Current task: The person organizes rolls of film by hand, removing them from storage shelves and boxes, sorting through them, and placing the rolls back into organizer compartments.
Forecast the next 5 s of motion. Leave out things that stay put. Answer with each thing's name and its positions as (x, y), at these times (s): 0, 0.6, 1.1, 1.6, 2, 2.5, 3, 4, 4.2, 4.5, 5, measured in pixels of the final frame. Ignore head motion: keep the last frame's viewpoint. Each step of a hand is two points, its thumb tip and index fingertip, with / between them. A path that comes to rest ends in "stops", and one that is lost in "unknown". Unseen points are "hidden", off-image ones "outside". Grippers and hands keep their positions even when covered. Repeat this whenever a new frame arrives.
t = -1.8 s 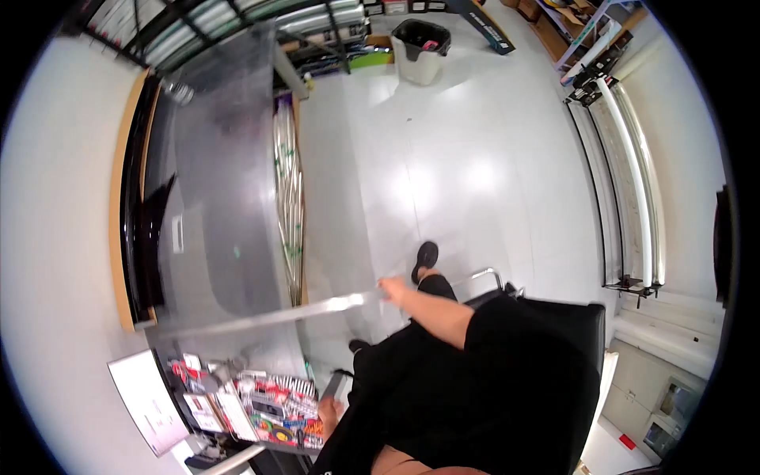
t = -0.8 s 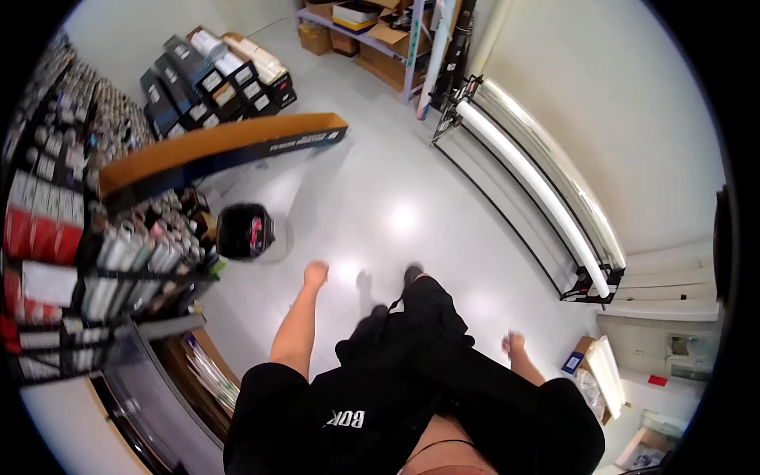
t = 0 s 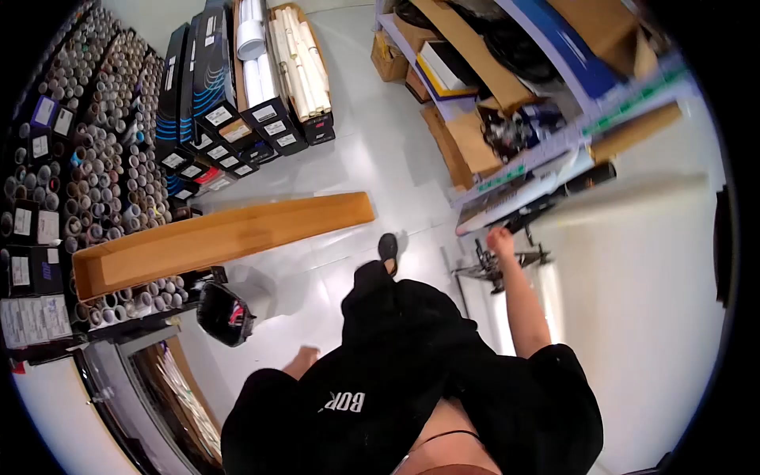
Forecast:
cream film roll marked 2x75 in blue: hidden hidden hidden (295, 33) (296, 35) (307, 24) (314, 19) (300, 26) (273, 28) (261, 35) (264, 38)
left hand: (326, 341)/(325, 341) (323, 127)/(322, 132) (340, 126)/(338, 132) (303, 49)/(297, 51) (305, 51)/(297, 54) (319, 43)/(313, 47) (318, 46)/(317, 52) (312, 41)/(304, 45) (282, 40)/(273, 43) (269, 44)/(262, 46) (301, 49)/(296, 50)
right hand: (508, 215)/(506, 217) (460, 128)/(460, 131) (390, 52)/(392, 55) (375, 49)/(377, 53) (367, 48)/(368, 51) (318, 20)/(316, 27) (314, 14)/(314, 18) (299, 21)/(300, 29) (302, 28)/(303, 35) (341, 48)/(346, 52) (372, 58)/(380, 61)

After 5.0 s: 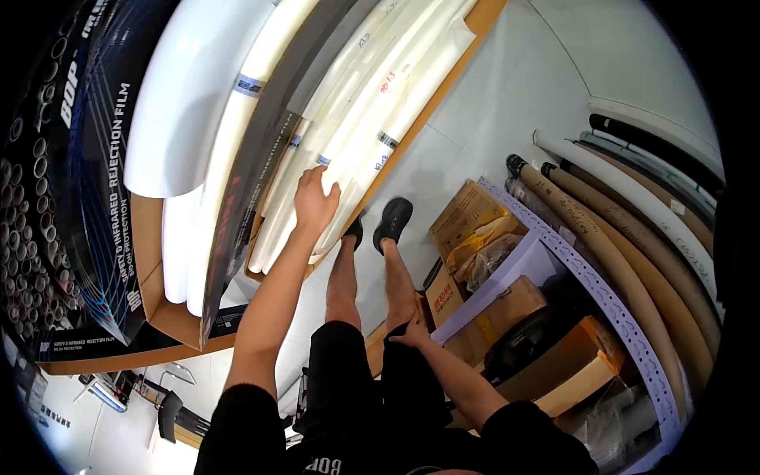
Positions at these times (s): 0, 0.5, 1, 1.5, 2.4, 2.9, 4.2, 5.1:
white film roll with loose flap: (387, 140) (387, 140) (389, 142) (392, 139) (410, 142) (412, 168) (63, 77) hidden
left hand: (333, 187)/(323, 171) (347, 178)/(331, 160) (372, 188)/(359, 175) (375, 193)/(367, 177) (395, 208)/(390, 183) (366, 230)/(358, 205) (65, 164)/(39, 145) (344, 174)/(327, 160)
right hand: (388, 339)/(412, 311) (400, 307)/(424, 291) (400, 308)/(422, 292) (401, 307)/(422, 294) (436, 86)/(424, 93) (443, 122)/(437, 116) (361, 176)/(357, 166) (399, 121)/(397, 125)

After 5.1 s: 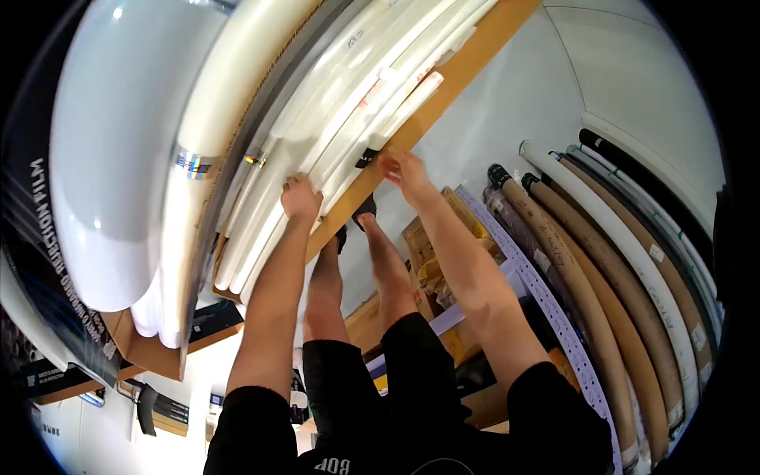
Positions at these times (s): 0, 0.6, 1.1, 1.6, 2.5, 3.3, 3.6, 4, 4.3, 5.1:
long white film roll marked 1.5 in red: (350, 125) (391, 156) hidden (19, 219) (71, 148) stops
cream film roll with red lettering: hidden hidden hidden hidden (359, 131) (399, 148) (359, 222) (95, 189) (88, 145) (88, 145)
left hand: (318, 197)/(299, 180) (316, 257)/(300, 241) (112, 414)/(87, 416) (95, 383)/(75, 381) (319, 230)/(307, 209) (302, 292)/(285, 271) (203, 392)/(187, 387) (116, 340)/(93, 327) (297, 268)/(276, 245) (297, 119)/(285, 99)
right hand: (390, 147)/(386, 151) (375, 153)/(370, 145) unknown

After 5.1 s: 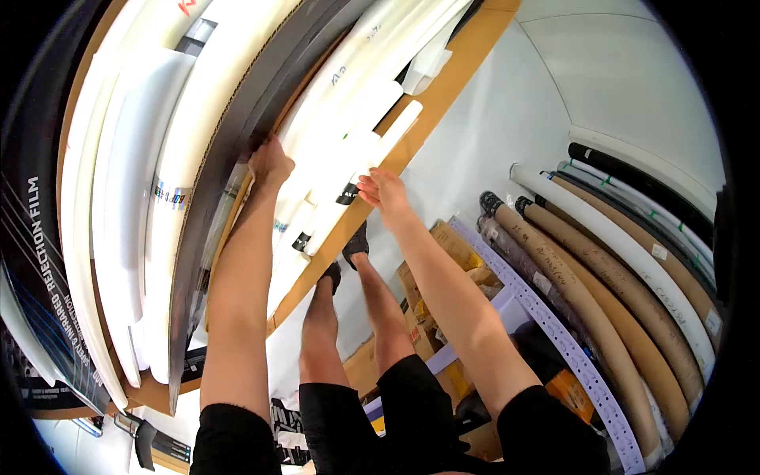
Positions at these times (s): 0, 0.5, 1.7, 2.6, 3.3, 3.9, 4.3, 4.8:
short white film roll with faint writing: (311, 113) (360, 160) (92, 170) (91, 235) stops
long white film roll with blue writing: hidden hidden (288, 206) (312, 203) (326, 242) (36, 201) (64, 203) (64, 203)
left hand: (284, 160)/(272, 140) (276, 350)/(277, 305) (96, 250)/(69, 228) (276, 283)/(261, 269) (264, 354)/(249, 342) (77, 354)/(51, 337) (187, 353)/(166, 343) (256, 256)/(239, 242)
right hand: (373, 172)/(370, 170) (413, 114)/(356, 105) (355, 201)/(352, 201) (310, 188)/(313, 184) (308, 252)/(304, 245) (53, 380)/(32, 300) (328, 218)/(327, 205) (292, 146)/(295, 145)

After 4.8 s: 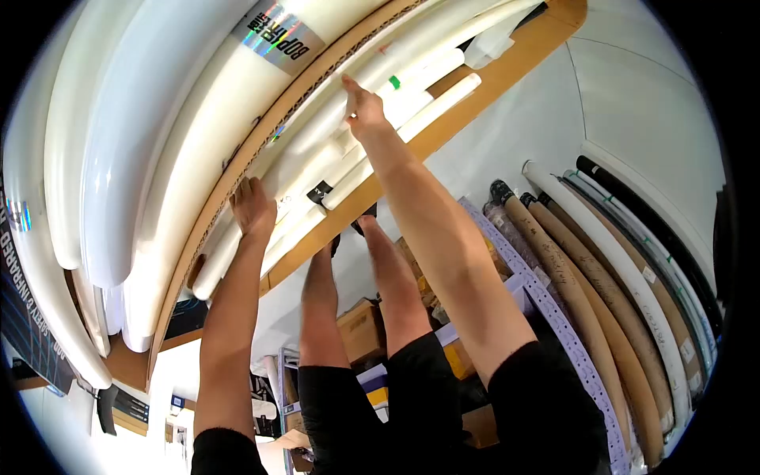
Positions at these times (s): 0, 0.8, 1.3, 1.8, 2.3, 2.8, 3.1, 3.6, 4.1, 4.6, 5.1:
long white film roll with red writing: (323, 113) (442, 228) hidden hidden hidden hidden hidden hidden hidden hidden hidden
bunch of white film rolls: hidden hidden hidden hidden hidden hidden hidden (341, 115) (352, 128) (363, 140) (405, 168)
left hand: (269, 202)/(253, 183) (225, 390)/(199, 383) unknown
right hand: (345, 84)/(345, 85) (361, 387)/(319, 273) unknown

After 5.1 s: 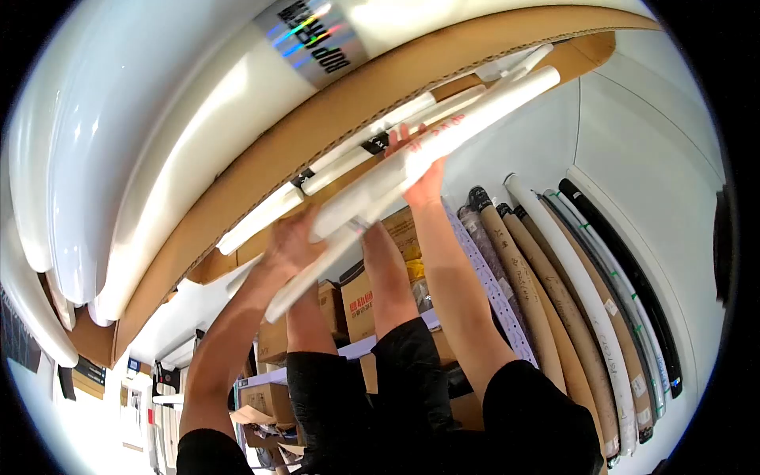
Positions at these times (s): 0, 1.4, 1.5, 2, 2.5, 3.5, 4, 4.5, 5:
bunch of white film rolls: (398, 176) (398, 203) (397, 207) (407, 401) outside hidden hidden (627, 463) (574, 347)
left hand: (319, 240)/(315, 205) (281, 291)/(319, 287) (278, 307)/(317, 303) outside unknown
right hand: (442, 139)/(420, 126) (449, 199)/(423, 171) (450, 199)/(425, 172) (525, 273)/(510, 239) unknown

